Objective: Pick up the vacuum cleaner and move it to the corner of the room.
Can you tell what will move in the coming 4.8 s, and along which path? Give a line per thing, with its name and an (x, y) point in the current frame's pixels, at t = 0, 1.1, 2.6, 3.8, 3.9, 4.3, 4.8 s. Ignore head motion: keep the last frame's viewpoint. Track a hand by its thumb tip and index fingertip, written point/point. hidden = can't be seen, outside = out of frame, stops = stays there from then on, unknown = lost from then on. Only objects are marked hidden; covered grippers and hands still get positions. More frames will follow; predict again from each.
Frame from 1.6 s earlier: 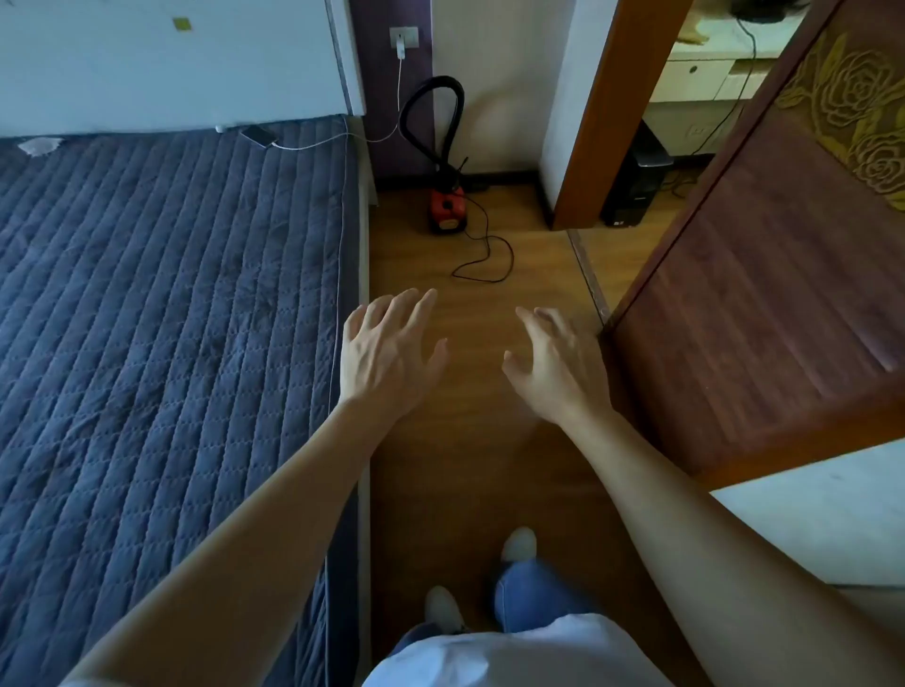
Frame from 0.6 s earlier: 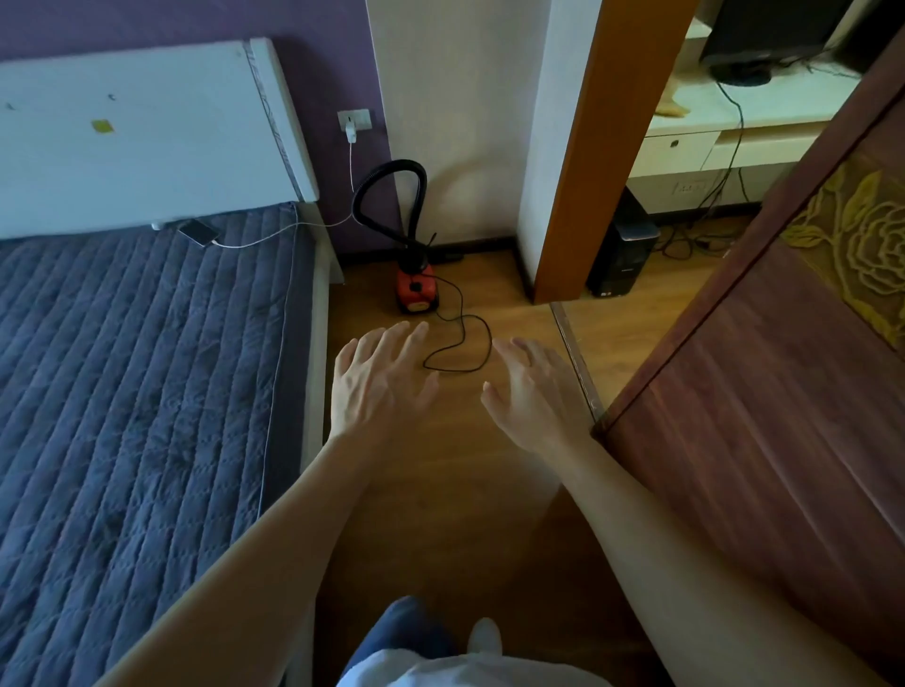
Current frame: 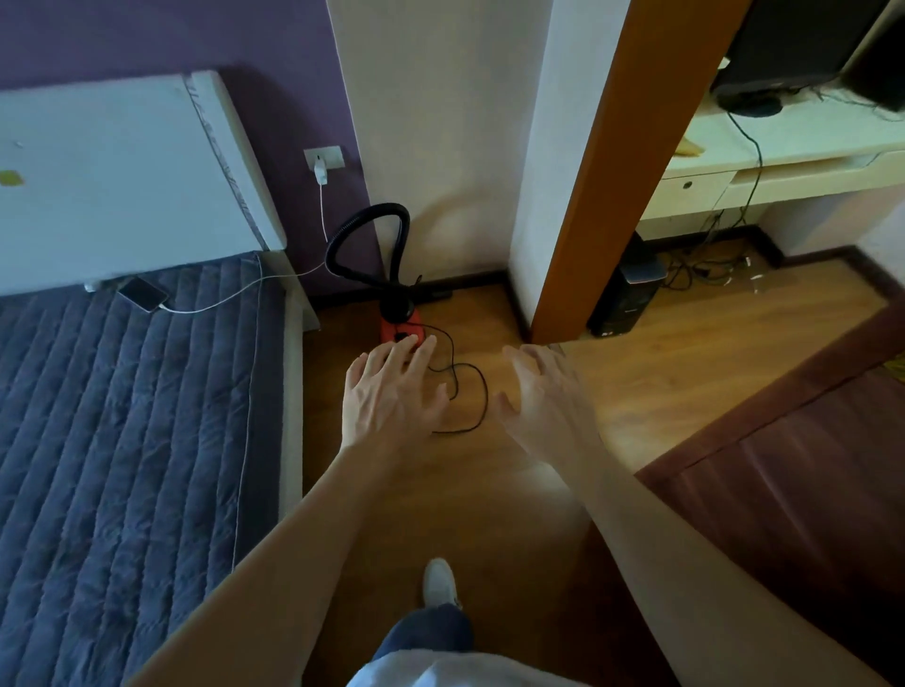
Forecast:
left hand: (442, 385)/(425, 339) (517, 198)/(497, 178) (417, 294)/(398, 291) (405, 309)/(390, 306) stops
right hand: (495, 392)/(509, 350) (551, 203)/(554, 181) (431, 270)/(425, 258) (377, 295)/(369, 287) (377, 293)/(371, 288) (378, 287)/(379, 285) (378, 270)/(384, 268)

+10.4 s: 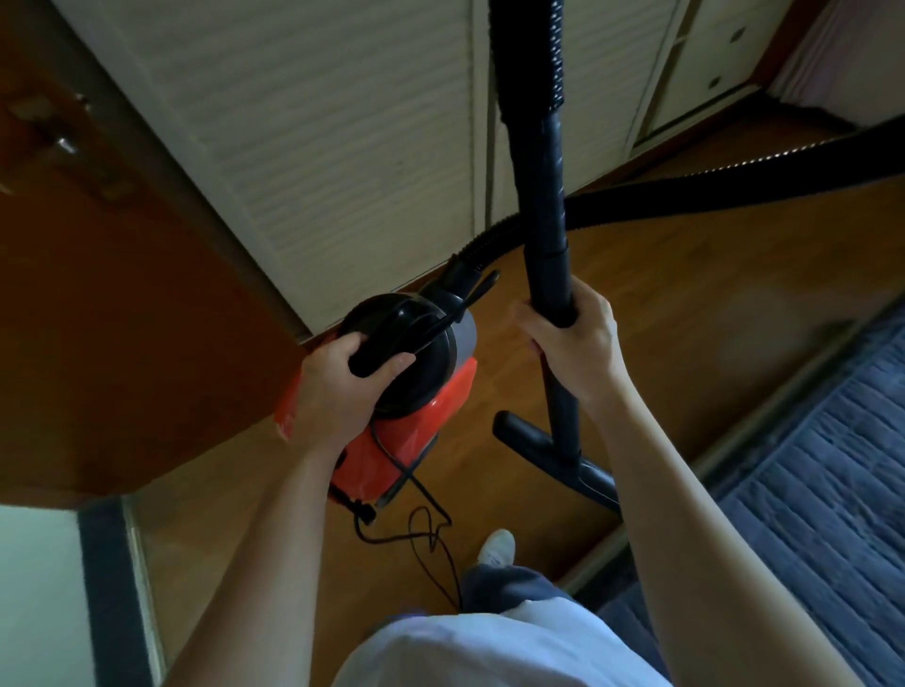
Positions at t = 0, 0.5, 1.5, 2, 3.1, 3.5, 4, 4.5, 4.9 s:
red and black vacuum cleaner: (386, 404) (514, 222) (731, 36) outside outside outside outside outside outside
left hand: (410, 354)/(392, 370) (536, 182)/(517, 192) (764, 28)/(741, 24) outside outside outside outside outside outside
right hand: (517, 313)/(532, 315) (641, 169)/(658, 171) (857, 12)/(867, 13) outside outside outside outside outside outside

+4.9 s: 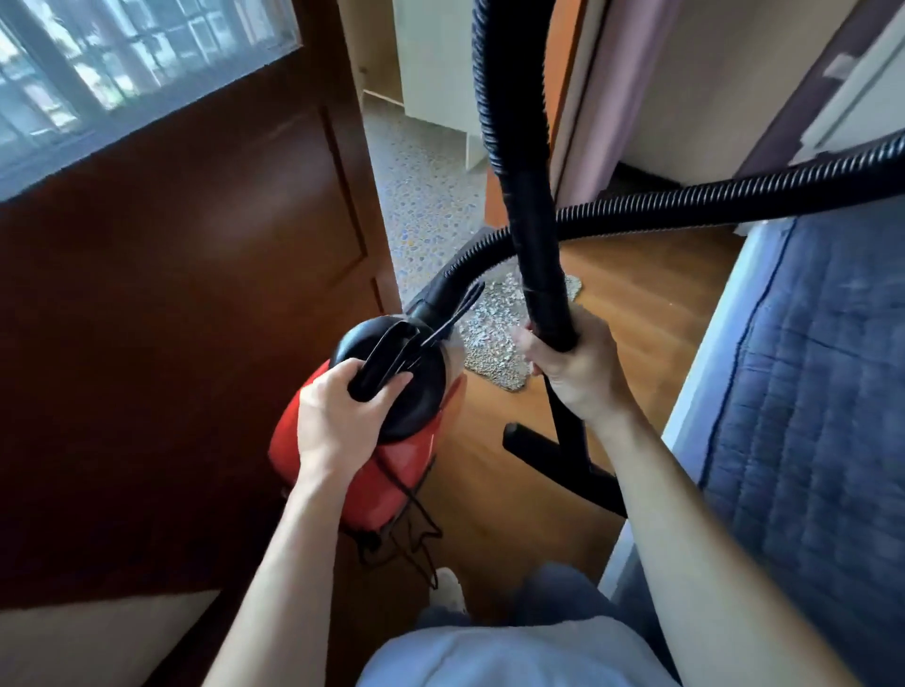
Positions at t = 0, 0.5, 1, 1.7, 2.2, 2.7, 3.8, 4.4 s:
red and black vacuum cleaner: (379, 431) (524, 311) (644, 202) (688, 112) (703, 72) (740, 41) (722, 35) (704, 92)
left hand: (404, 375)/(374, 403) (551, 275)/(529, 286) (661, 171)/(645, 181) (705, 97)/(689, 97) (720, 57)/(710, 55) (752, 35)/(744, 31) (733, 31)/(721, 34) (710, 93)/(700, 94)
right hand: (514, 329)/(537, 345) (662, 246)/(674, 257) (767, 154)/(780, 161) (800, 71)/(803, 79) (802, 37)/(806, 42) (827, 11)/(832, 13) outside (761, 46)/(762, 49)

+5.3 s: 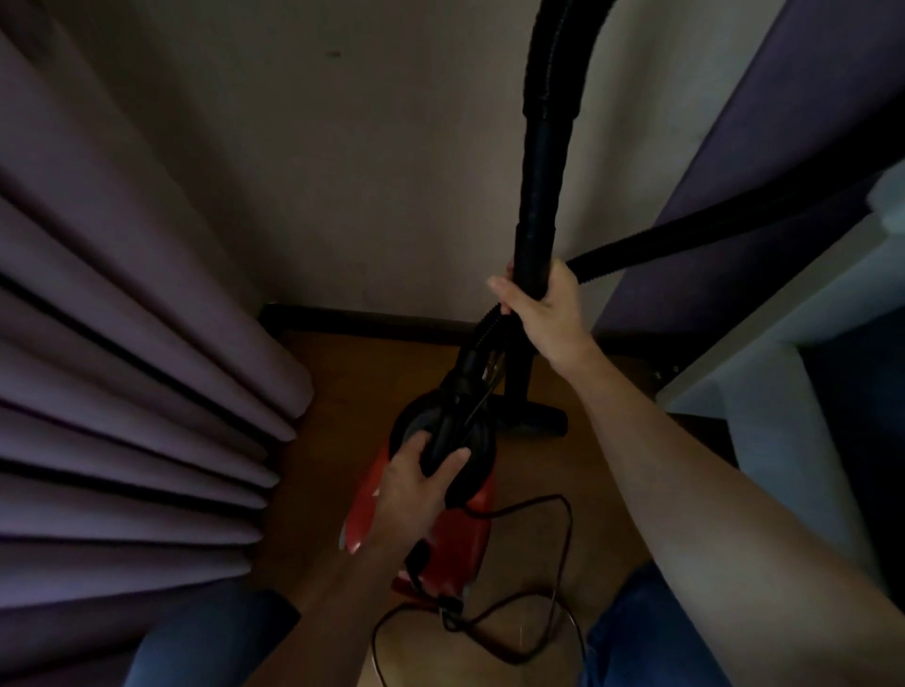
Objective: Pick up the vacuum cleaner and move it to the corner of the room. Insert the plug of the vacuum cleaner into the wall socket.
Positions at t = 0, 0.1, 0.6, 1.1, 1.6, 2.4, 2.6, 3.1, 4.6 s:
red and black vacuum cleaner: (436, 493) (439, 488) (440, 493) (447, 453) (447, 454) stops
black power plug with cord: (450, 605) (450, 605) (450, 605) (450, 605) (450, 605) (450, 605) (450, 605) (449, 587) (443, 563)
left hand: (461, 452)/(456, 452) (462, 449)/(459, 449) (459, 444)/(454, 428) (466, 406)/(461, 397) (465, 430)/(448, 403) (428, 490)/(423, 417) (433, 515)/(430, 433) (412, 537)/(429, 445) (461, 454)/(454, 435)
right hand: (492, 283)/(507, 276) (485, 293)/(503, 279) (474, 312)/(485, 304) (482, 297)/(492, 274) (476, 307)/(487, 281) (475, 448)/(493, 409) (461, 488)/(470, 447) (418, 504)/(443, 518) (492, 436)/(498, 429)

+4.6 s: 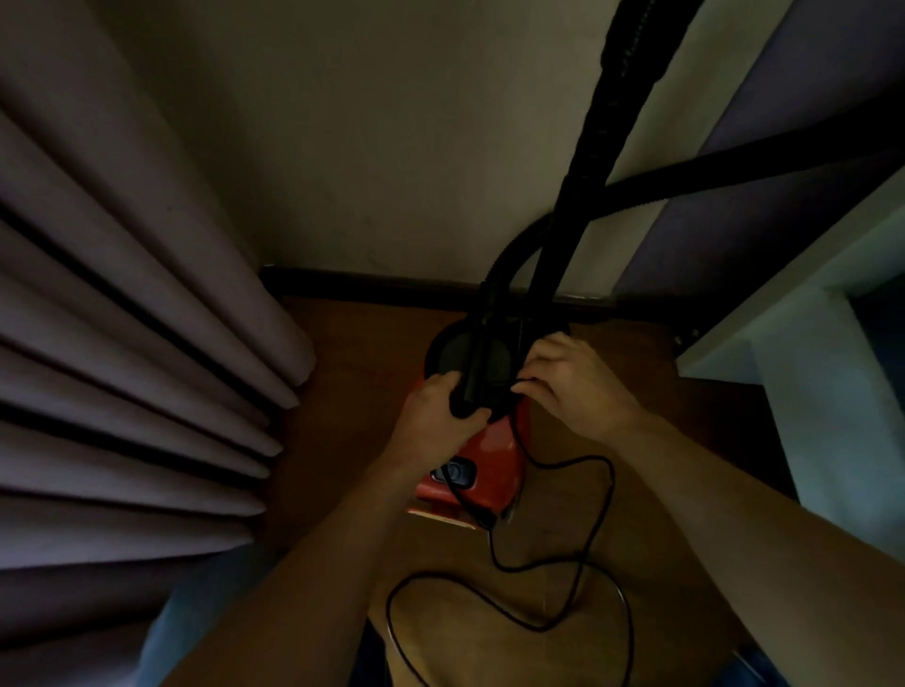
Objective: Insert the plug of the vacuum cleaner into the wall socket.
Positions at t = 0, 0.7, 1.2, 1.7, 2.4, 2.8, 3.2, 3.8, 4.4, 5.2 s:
black power plug with cord: (481, 516) hidden hidden (737, 256) outside outside outside outside outside outside
left hand: (486, 410)/(476, 391) (487, 409)/(484, 386) (487, 415)/(465, 354) (503, 403)/(492, 313) outside outside outside outside outside outside
right hand: (519, 389)/(524, 383) (487, 399)/(481, 389) (582, 356)/(563, 366) (787, 259)/(754, 235) outside outside outside outside outside outside

